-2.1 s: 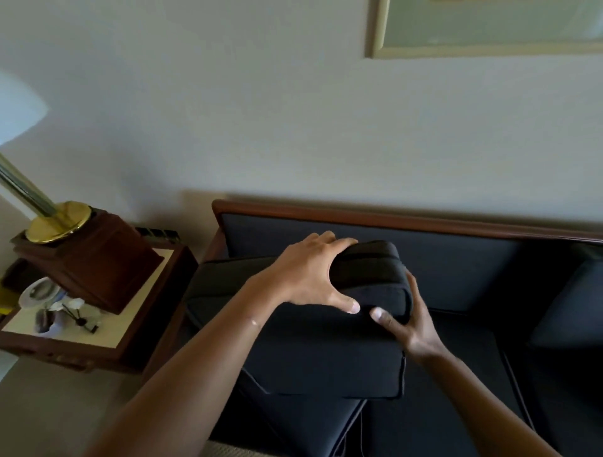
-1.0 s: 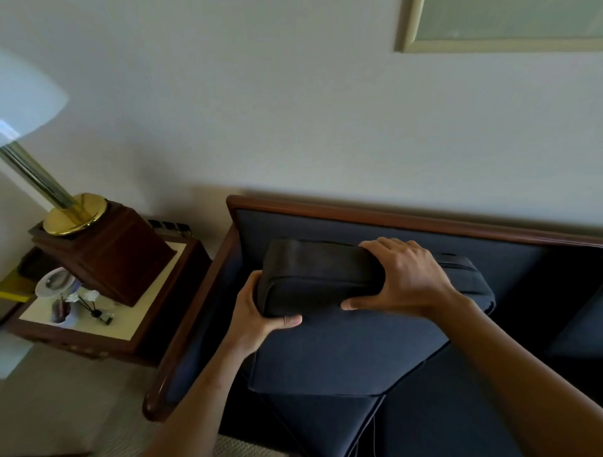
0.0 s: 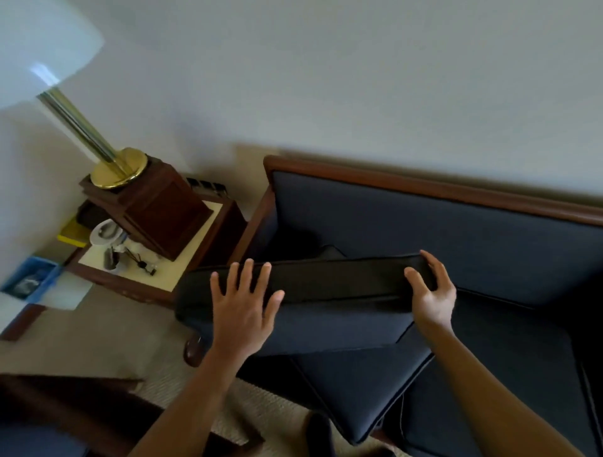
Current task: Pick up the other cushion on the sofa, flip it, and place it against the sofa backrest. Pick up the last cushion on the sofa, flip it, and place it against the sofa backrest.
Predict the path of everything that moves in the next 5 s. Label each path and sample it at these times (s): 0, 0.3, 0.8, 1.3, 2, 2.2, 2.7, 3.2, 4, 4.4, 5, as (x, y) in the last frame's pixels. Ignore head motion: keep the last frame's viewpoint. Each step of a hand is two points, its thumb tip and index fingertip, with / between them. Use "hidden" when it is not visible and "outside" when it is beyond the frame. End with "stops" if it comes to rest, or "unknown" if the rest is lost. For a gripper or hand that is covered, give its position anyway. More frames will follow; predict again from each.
dark sofa back cushion: (311, 302) (311, 299) (333, 287) (476, 268) (566, 256) (559, 258) (548, 269) (552, 275) stops
dark sofa back cushion: (353, 372) (353, 372) (353, 372) (353, 372) (353, 372) (353, 372) (353, 372) (353, 372) (338, 330) (337, 334) (354, 366)
left hand: (276, 289)/(263, 267) (201, 273)/(194, 266) (236, 237)/(234, 233) (389, 203)/(378, 195) (496, 203)/(477, 201) (494, 203)/(479, 200) (483, 211)/(466, 211) (473, 242)/(458, 233) (310, 341)/(282, 353) (305, 354)/(289, 369) (299, 364)/(308, 374)
right hand: (411, 269)/(421, 253) (409, 264)/(417, 249) (457, 269)/(461, 256) outside outside outside outside (563, 262)/(562, 249) (398, 324)/(416, 322) (401, 332)/(421, 342) (430, 355)/(443, 353)

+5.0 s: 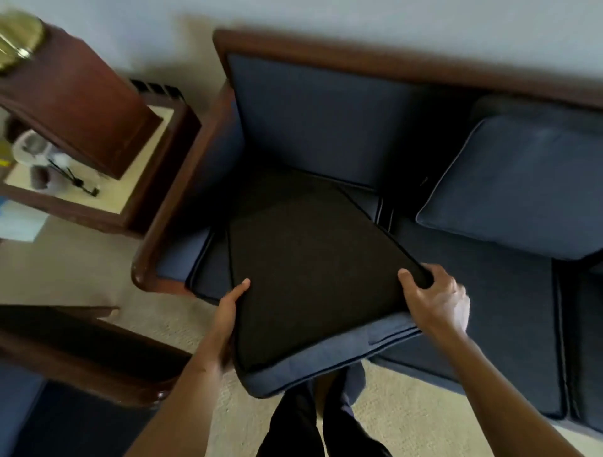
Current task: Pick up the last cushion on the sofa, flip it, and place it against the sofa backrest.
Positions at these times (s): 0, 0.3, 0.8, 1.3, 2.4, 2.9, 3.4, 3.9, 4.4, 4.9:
dark sofa back cushion: (316, 283) (314, 246) (313, 208) (337, 216) (389, 274) (404, 272) (381, 248) (328, 155) (312, 118) (314, 132)
left hand: (255, 284)/(268, 294) (222, 234)/(236, 249) (226, 254)/(210, 186) (256, 249)/(243, 186) (503, 284)/(479, 251) (312, 238)/(287, 218) (280, 198)/(270, 182) (227, 92)/(220, 82) (224, 46)/(218, 40) (230, 48)/(229, 51)
right hand: (403, 268)/(418, 267) (419, 191)/(441, 178) (271, 242)/(294, 154) (298, 236)/(324, 174) (540, 270)/(556, 260) (548, 259)/(564, 251) (539, 222)/(551, 224) (451, 106)/(466, 113) (398, 61)/(417, 63) (397, 83)/(408, 82)

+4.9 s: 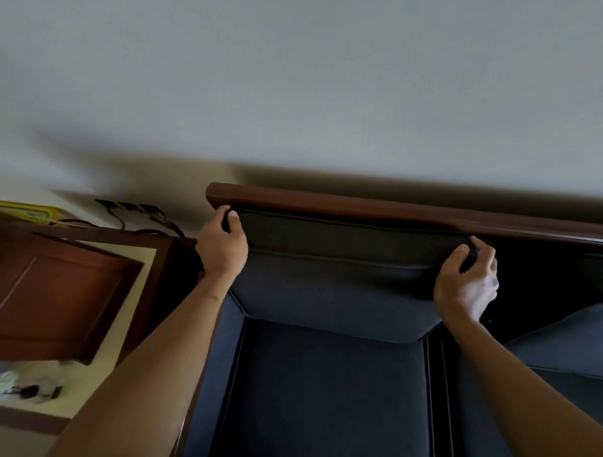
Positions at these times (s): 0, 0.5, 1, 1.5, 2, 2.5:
dark sofa back cushion: (565, 330) (565, 330) (565, 330) (580, 312) (559, 306) (559, 305)
dark sofa back cushion: (341, 273) (334, 277) (322, 277) stops
left hand: (232, 210)/(228, 205) (329, 258)/(319, 238) outside/(587, 290) outside/(554, 269) (579, 269)/(534, 259) (583, 273)/(540, 255)
right hand: (466, 249)/(474, 241) (483, 274)/(485, 256) outside outside outside outside

